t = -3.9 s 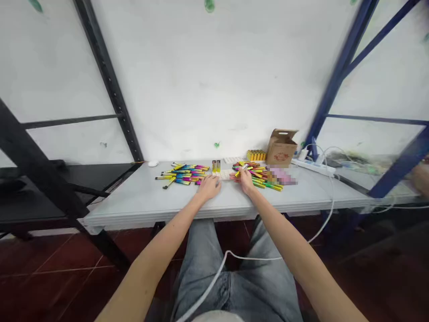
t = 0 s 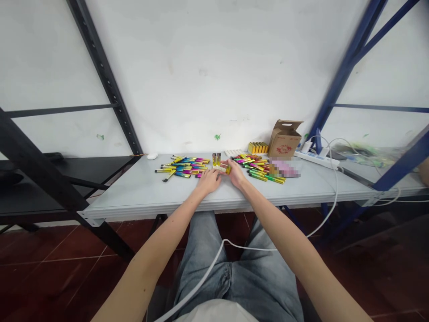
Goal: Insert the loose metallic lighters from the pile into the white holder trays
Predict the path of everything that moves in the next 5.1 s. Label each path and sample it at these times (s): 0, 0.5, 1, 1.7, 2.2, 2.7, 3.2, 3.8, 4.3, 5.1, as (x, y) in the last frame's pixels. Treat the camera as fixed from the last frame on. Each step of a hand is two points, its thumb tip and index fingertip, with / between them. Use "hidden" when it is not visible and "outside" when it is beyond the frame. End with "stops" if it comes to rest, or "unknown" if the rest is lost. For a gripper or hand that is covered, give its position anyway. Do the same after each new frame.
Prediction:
metallic gold gradient lighter: (227, 167) (230, 160) (227, 159) (223, 158) (228, 164) stops
metallic gold gradient lighter: (170, 175) (170, 175) (170, 175) (170, 175) (170, 175) (170, 175) (166, 175) (161, 176) (219, 166) (237, 169)
white slotted holder tray: (221, 169) (225, 170) (224, 170) (221, 169) (223, 169) (223, 173) (223, 177) stops
left hand: (220, 177)/(221, 174) (223, 179)/(221, 173) (221, 178)/(221, 174) (221, 178)/(221, 175) (221, 178)/(221, 172) (219, 173)/(218, 178) (178, 168)/(178, 166) (169, 176)/(167, 170) (216, 170)/(216, 159) (221, 181)/(222, 178)

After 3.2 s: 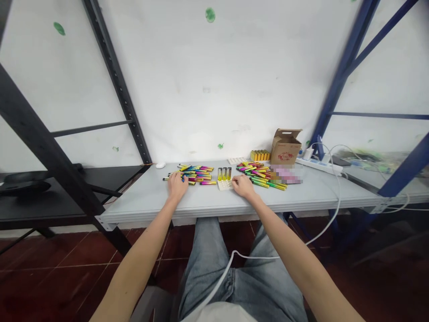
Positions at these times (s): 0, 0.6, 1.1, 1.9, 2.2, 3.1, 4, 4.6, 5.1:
metallic gold gradient lighter: (173, 183) (170, 183) (222, 173) (239, 176) (244, 174) (250, 176) (251, 174) (243, 173) (242, 173)
left hand: (184, 176)/(184, 174) (176, 183)/(174, 178) (219, 177)/(219, 167) (224, 188)/(226, 185) stops
right hand: (234, 181)/(232, 184) (235, 181)/(233, 183) (232, 182)/(231, 170) (237, 176)/(235, 177) (242, 172)/(241, 172) (255, 167)/(250, 174) (256, 165)/(250, 173) (246, 165)/(243, 173) (244, 165)/(242, 174)

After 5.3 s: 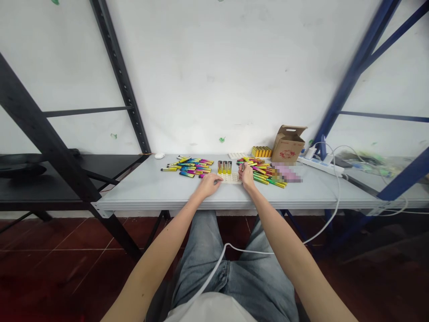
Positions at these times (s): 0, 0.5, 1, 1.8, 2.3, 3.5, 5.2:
metallic gold gradient lighter: (242, 168) (241, 169) (241, 168) (235, 168) stops
metallic gold gradient lighter: (169, 169) (169, 169) (169, 169) (169, 169) (169, 169) (173, 169) (246, 167)
left hand: (219, 182)/(223, 181) (218, 182)/(224, 181) (218, 181)/(224, 181) (220, 181)/(224, 182) (220, 180)/(224, 181) (170, 174)/(169, 167) (220, 181)/(223, 175)
right hand: (245, 161)/(242, 169) (245, 160)/(241, 168) (243, 161)/(242, 164) (236, 165)/(236, 162) (236, 170)/(233, 166) (235, 172)/(232, 169) (242, 166)/(239, 168)

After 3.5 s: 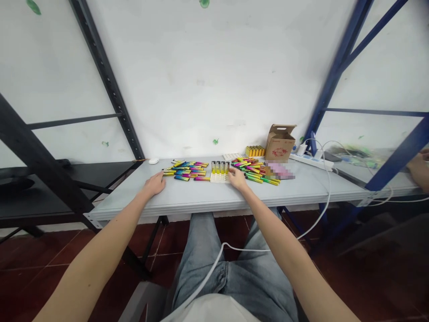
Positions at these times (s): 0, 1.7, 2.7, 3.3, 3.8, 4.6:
metallic gold gradient lighter: (168, 174) (240, 168) (239, 169) (239, 170) stops
left hand: (165, 179)/(164, 172) (215, 182)/(217, 177) (215, 183)/(217, 182) stops
right hand: (229, 173)/(227, 170) (236, 166)/(234, 169) (234, 165)/(235, 169) (244, 160)/(238, 169) (246, 161)/(242, 171) (241, 166)/(240, 171)

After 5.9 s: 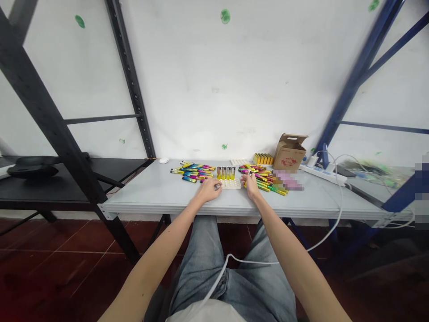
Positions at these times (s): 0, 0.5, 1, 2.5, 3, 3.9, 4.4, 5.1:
metallic gold gradient lighter: (246, 179) (242, 176) (239, 174) stops
metallic gold gradient lighter: hidden hidden hidden hidden hidden (185, 161) (228, 175) (237, 174)
left hand: (220, 187)/(223, 187) (220, 188)/(223, 186) (221, 187)/(223, 186) (221, 188)/(224, 186) (179, 176)/(178, 169) (186, 162)/(188, 158) (232, 176)/(234, 168) (223, 186)/(224, 186)
right hand: (244, 174)/(246, 175) (243, 171)/(245, 178) (238, 171)/(238, 172) (239, 180)/(237, 173) (238, 180)/(236, 174) (238, 174)/(240, 166) (228, 180)/(228, 178) (234, 175)/(236, 173)

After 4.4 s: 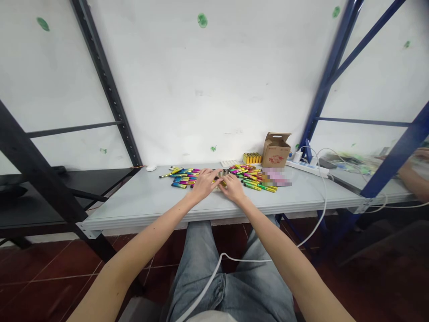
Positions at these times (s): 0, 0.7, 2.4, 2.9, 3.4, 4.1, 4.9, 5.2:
metallic gold gradient lighter: (218, 178) (227, 176) (233, 176) (232, 176) (231, 176) (217, 179) (213, 179) (213, 178)
left hand: (221, 179)/(222, 171) (214, 190)/(215, 189) (212, 188)/(215, 187) (212, 188)/(215, 188) (212, 189)/(215, 189) (213, 191)/(218, 189) (210, 188)/(212, 189) (210, 188)/(211, 188)
right hand: (218, 183)/(218, 181) (224, 177)/(225, 175) (237, 169)/(233, 178) unknown

